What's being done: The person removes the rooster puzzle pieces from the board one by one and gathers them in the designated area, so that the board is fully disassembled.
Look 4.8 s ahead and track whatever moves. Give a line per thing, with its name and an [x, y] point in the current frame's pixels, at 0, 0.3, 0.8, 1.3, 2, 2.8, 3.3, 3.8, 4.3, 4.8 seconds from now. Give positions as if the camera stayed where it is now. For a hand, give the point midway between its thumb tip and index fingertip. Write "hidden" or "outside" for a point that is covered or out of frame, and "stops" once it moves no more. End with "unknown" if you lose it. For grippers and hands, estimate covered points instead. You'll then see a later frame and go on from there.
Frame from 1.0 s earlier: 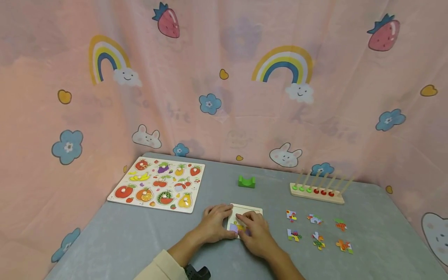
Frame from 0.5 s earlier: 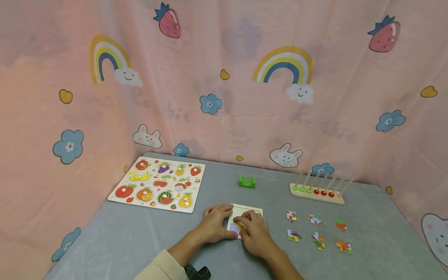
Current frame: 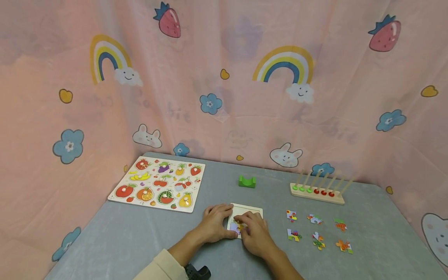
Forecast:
lavender corner puzzle piece with yellow tab: [235, 228] [235, 228] [235, 228] [236, 228] [236, 227] [245, 219] [260, 218] [277, 223] [292, 235] [297, 247]
right hand: [245, 224] [243, 224] [243, 224] [242, 223] [243, 224] [253, 217] [268, 216] [283, 222] [299, 233] [304, 244]

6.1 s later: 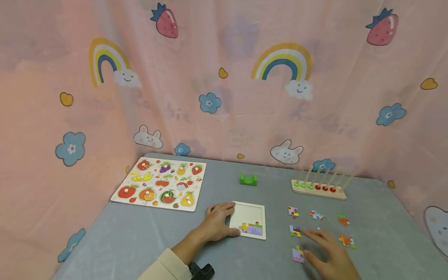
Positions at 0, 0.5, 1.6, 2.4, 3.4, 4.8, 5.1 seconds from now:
yellow and lavender puzzle piece: [247, 229] [247, 229] [247, 227] [246, 225] [252, 217] [318, 240] [322, 247]
right hand: [305, 239] [271, 217] [254, 225] [257, 223] [260, 218] [326, 241] [330, 246]

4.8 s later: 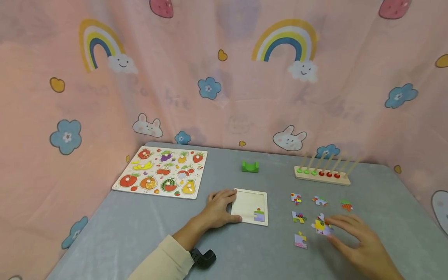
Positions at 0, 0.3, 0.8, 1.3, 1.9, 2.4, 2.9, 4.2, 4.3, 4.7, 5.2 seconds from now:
yellow and lavender puzzle piece: [321, 228] [325, 234] [327, 240] [326, 245] stops
right hand: [330, 229] [333, 234] [333, 239] [333, 243] [334, 234] [322, 218] [296, 206] [265, 207] [264, 209] [262, 211] [261, 211]

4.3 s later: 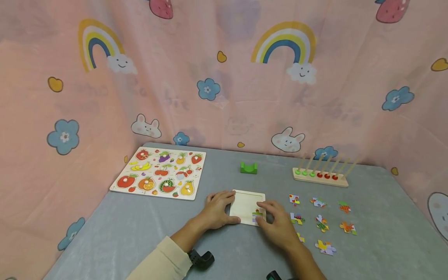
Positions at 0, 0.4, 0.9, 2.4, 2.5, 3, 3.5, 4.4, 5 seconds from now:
green and lavender corner puzzle piece: [257, 217] [258, 218] [257, 218] [257, 217] [260, 215] [287, 209] [315, 216] [343, 229] [351, 240]
right hand: [263, 210] [261, 212] [260, 213] [262, 214] [265, 213] [292, 209] [319, 215] [346, 226] [354, 236]

